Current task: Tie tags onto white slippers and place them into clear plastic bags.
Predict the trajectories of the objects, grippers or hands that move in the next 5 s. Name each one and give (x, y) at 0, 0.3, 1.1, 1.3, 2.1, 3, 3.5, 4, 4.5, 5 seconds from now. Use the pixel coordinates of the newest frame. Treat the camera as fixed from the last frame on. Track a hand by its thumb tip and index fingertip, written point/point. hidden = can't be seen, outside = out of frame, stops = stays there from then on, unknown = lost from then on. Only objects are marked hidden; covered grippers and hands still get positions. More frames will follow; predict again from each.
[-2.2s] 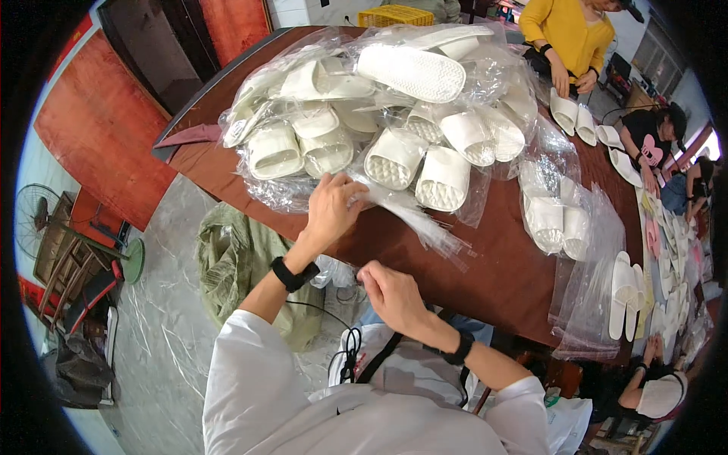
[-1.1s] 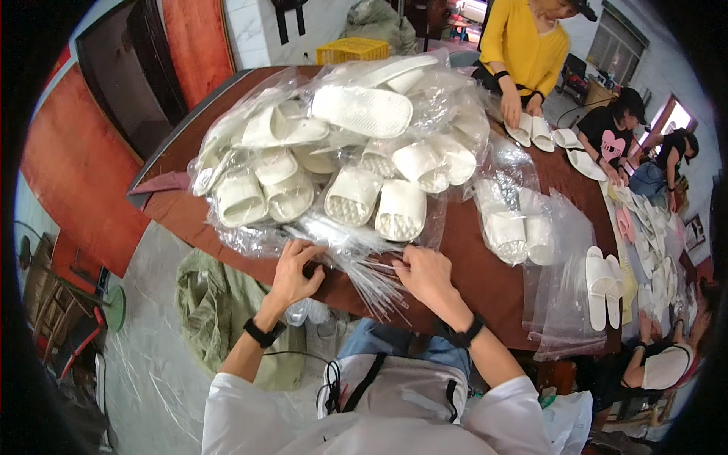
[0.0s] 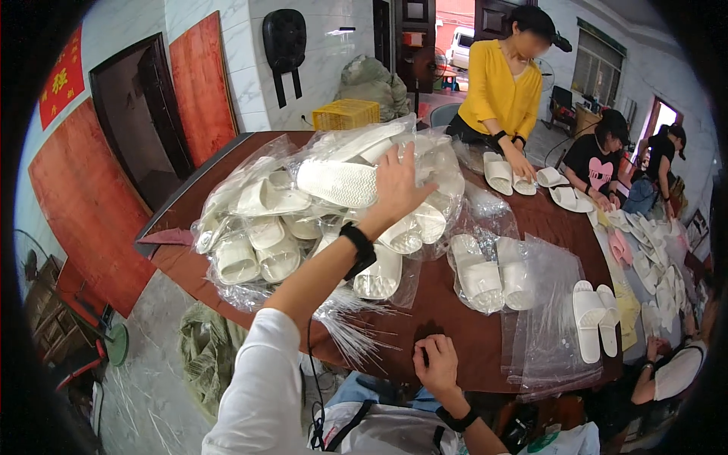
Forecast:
clear plastic bag: (435, 168) (427, 169) (470, 137) (463, 149) (433, 276) (432, 352) (430, 345) (441, 348) (516, 329) (561, 309)
white slipper: hidden hidden (409, 200) (403, 262) (383, 291) stops
white slipper: hidden hidden (470, 208) (455, 255) (421, 270) stops
left hand: (428, 180)/(410, 145) (408, 173)/(399, 160) (453, 47)/(469, 55) (446, 47)/(464, 54) (339, 172)/(368, 178) (390, 299)/(387, 295) (380, 257)/(383, 259) (382, 261)/(378, 266) (424, 233)/(427, 241) (534, 332)/(548, 304)
right hand: (420, 350)/(421, 346) (416, 350)/(418, 346) (435, 319)/(475, 292) (449, 297)/(483, 270) (504, 336)/(504, 326) (507, 333)/(505, 339) (504, 356)/(498, 347) (499, 384)/(500, 387) (565, 367)/(561, 370) (601, 315)/(598, 321)

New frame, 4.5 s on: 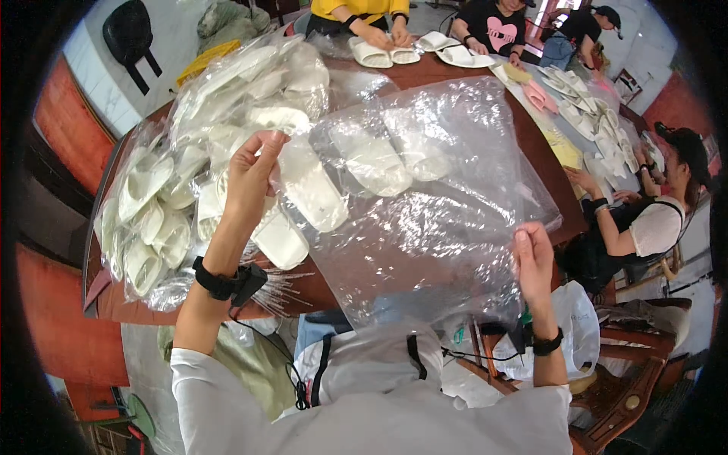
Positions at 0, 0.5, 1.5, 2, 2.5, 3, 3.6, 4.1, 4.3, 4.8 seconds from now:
clear plastic bag: (421, 205) (493, 164) (488, 159) (479, 171) stops
clear plastic bag: (375, 125) (375, 125) (376, 121) (373, 112) (300, 173) (299, 172) (243, 96) (109, 134) (104, 181) (348, 307)
white slipper: (370, 157) (370, 157) (370, 157) (384, 130) (320, 208) (321, 199) (300, 176) (299, 184) stops
white slipper: (417, 144) (417, 144) (417, 144) (403, 132) (337, 156) (338, 154) (344, 145) stops
left hand: (277, 136)/(287, 142) (461, 201)/(466, 164) (396, 201)/(403, 156) (336, 91)/(349, 86) (207, 162)/(207, 158) (252, 161)/(260, 149) (180, 21)/(191, 12) unknown
right hand: (519, 233)/(515, 237) (543, 166)/(541, 174) (488, 211)/(502, 188) (487, 210)/(501, 188) (491, 209)/(503, 188) (497, 210)/(511, 186) (461, 209)/(471, 181) (467, 216)/(461, 185) (471, 205)/(472, 180) (460, 208)/(431, 204)

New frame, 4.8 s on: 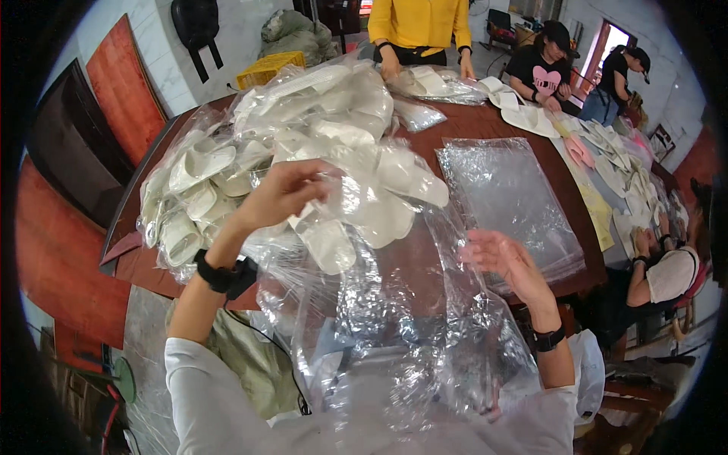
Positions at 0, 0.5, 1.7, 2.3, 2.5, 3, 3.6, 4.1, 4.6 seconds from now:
clear plastic bag: (392, 307) (413, 264) (427, 277) (447, 296) (462, 277) (505, 263) (523, 225) (516, 215) (512, 206)
left hand: (326, 187)/(341, 175) (400, 182)/(418, 173) (418, 187)/(413, 200) (499, 214)/(500, 212) (457, 228)/(452, 219) (447, 210)/(448, 220) (466, 129)/(469, 134) (481, 207)/(479, 185) (479, 212)/(473, 189)
right hand: (498, 240)/(473, 234) (480, 263)/(475, 256) (513, 309)/(516, 313) (500, 267)/(497, 258) (530, 259)/(526, 261) (565, 249)/(559, 251) (584, 241)/(579, 249) (566, 227)/(568, 229) (495, 265)/(509, 234)

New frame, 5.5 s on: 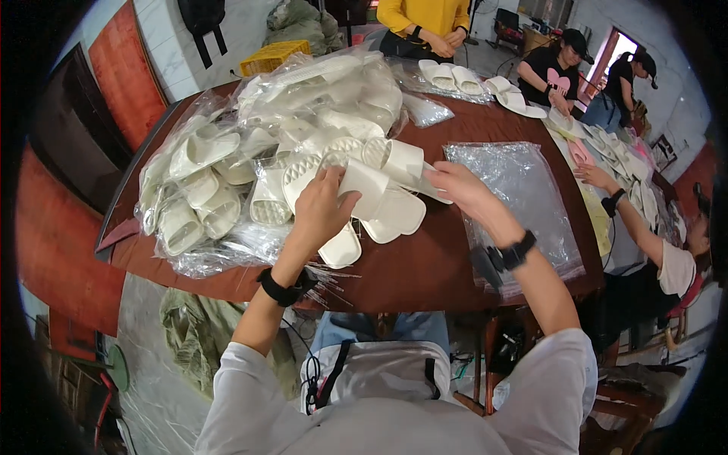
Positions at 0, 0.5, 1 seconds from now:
white slipper: (373, 196) (386, 242) (394, 279)
white slipper: (409, 167) (415, 193) (442, 268)
left hand: (355, 193)/(343, 170) (361, 213)/(353, 198) (401, 241)/(395, 234)
right hand: (425, 171)/(429, 164) (422, 193)/(422, 195) (436, 273)/(433, 261)

